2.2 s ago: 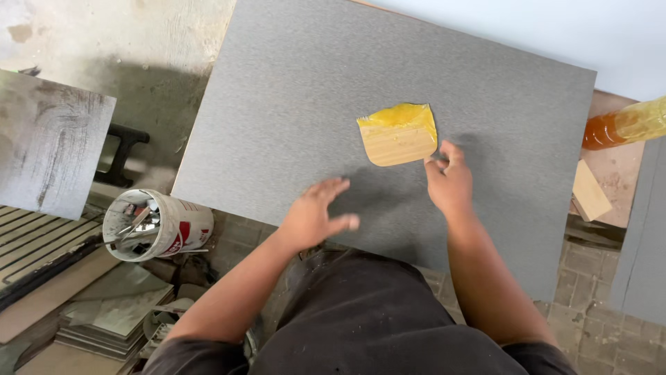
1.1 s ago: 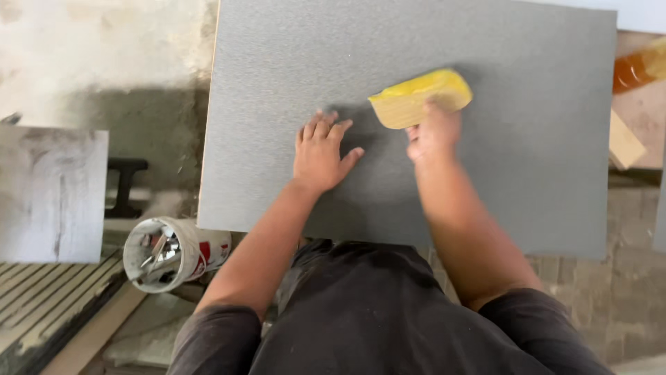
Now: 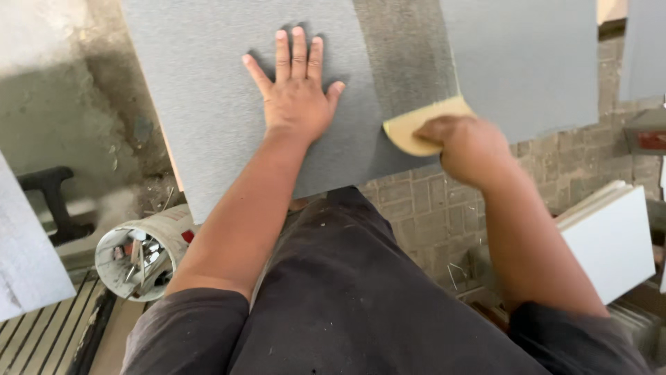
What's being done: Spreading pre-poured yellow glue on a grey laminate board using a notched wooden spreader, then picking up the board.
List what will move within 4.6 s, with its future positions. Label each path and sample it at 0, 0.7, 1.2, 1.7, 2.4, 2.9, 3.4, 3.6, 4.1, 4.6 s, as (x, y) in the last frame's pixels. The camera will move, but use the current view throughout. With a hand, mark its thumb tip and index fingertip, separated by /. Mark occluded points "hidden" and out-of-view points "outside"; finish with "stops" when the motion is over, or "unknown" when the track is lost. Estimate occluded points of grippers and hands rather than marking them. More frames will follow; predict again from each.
notched wooden spreader: (425, 127) outside outside outside outside (456, 79) (514, 87) outside outside outside
left hand: (341, 82)/(316, 37) (342, 89)/(313, 43) (340, 92)/(310, 46) (337, 94)/(306, 48) (339, 89)/(309, 46) (343, 84)/(314, 36) (345, 84)/(315, 35) (340, 87)/(308, 39) (330, 100)/(300, 50) (335, 90)/(303, 42)
right hand: (459, 144)/(413, 132) outside outside outside unknown

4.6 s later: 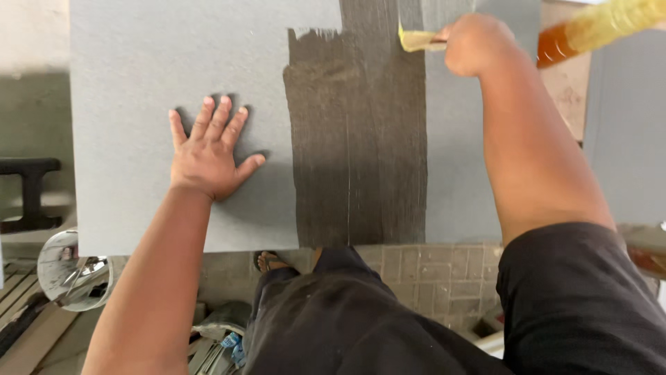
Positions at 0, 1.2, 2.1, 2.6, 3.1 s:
notched wooden spreader: (423, 40) outside (484, 88) (499, 252) (514, 1)
left hand: (262, 158)/(243, 110) (257, 121)/(225, 96) (253, 116)/(221, 89) (257, 110)/(226, 81) (255, 118)/(219, 92)
right hand: (468, 56)/(436, 52) (503, 22)/outside (540, 101)/(491, 93) (550, 274)/(507, 253) (530, 31)/(520, 4)

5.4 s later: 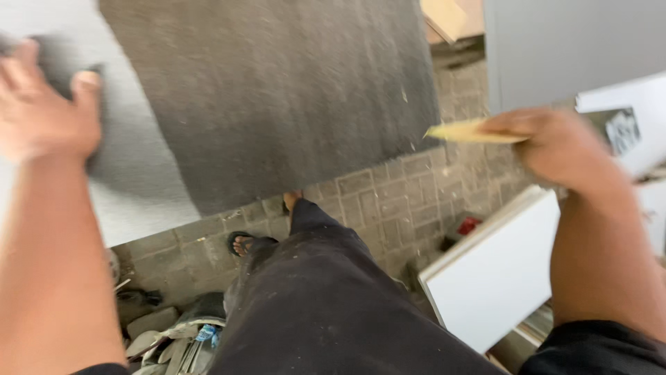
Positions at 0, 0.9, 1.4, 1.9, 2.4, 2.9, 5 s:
notched wooden spreader: (470, 131) (423, 61) (398, 24) (435, 170) outside hidden hidden
right hand: (530, 143)/(487, 131) outside (445, 35)/(427, 40) (485, 170)/(442, 163) outside outside unknown

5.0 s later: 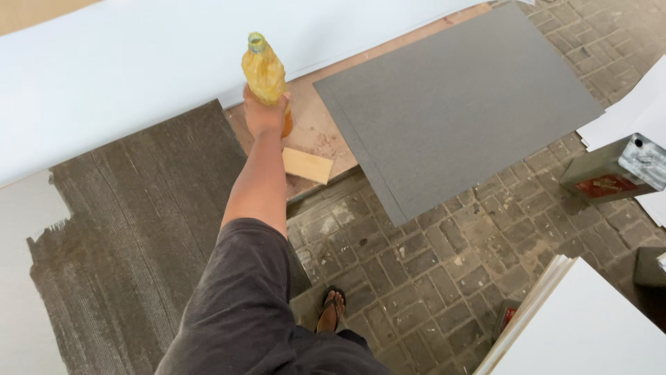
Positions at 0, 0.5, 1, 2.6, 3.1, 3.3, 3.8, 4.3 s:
notched wooden spreader: hidden hidden (419, 369) hidden hidden hidden outside (29, 363)
plastic bottle of yellow glue: (266, 81) (149, 95) outside outside outside outside outside outside
left hand: (290, 95)/(248, 82) (152, 111)/(122, 80) outside outside outside outside outside outside

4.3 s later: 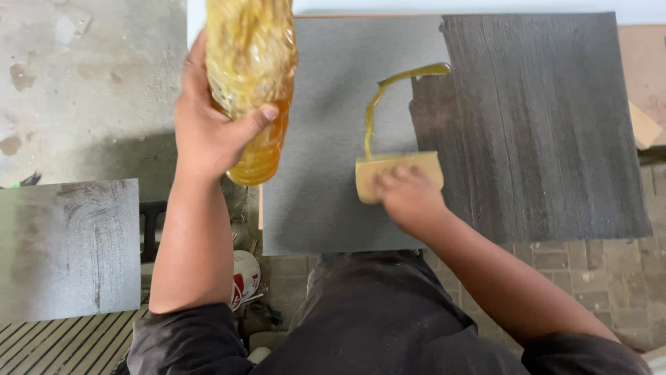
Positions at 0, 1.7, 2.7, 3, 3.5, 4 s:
notched wooden spreader: (398, 174) hidden (430, 71) (434, 92) (455, 277) (440, 62)
plastic bottle of yellow glue: (252, 83) outside (632, 103) stops
left hand: (274, 107)/(215, 31) outside (331, 269)/(329, 214) (332, 272)/(326, 216) (329, 268)/(324, 212) (332, 275)/(325, 215)

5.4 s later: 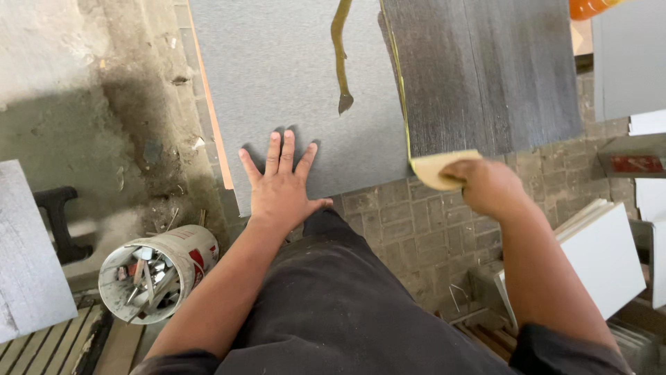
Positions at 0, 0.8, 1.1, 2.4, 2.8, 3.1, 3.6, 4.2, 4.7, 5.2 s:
notched wooden spreader: (442, 170) outside outside outside outside outside outside outside outside outside
grey laminate board: (395, 68) (395, 68) (395, 68) (401, 48) (401, 45) (396, 49) (403, 56) stops
left hand: (330, 207)/(314, 148) (257, 136)/(208, 114) (252, 135)/(208, 121) (255, 220)/(251, 200) (248, 200)/(247, 211) (244, 199)/(241, 209) (248, 204)/(242, 214) (256, 206)/(246, 212) (255, 203)/(247, 207) (254, 202)/(242, 212)
right hand: (469, 184)/(441, 176) outside outside outside outside outside outside outside outside outside

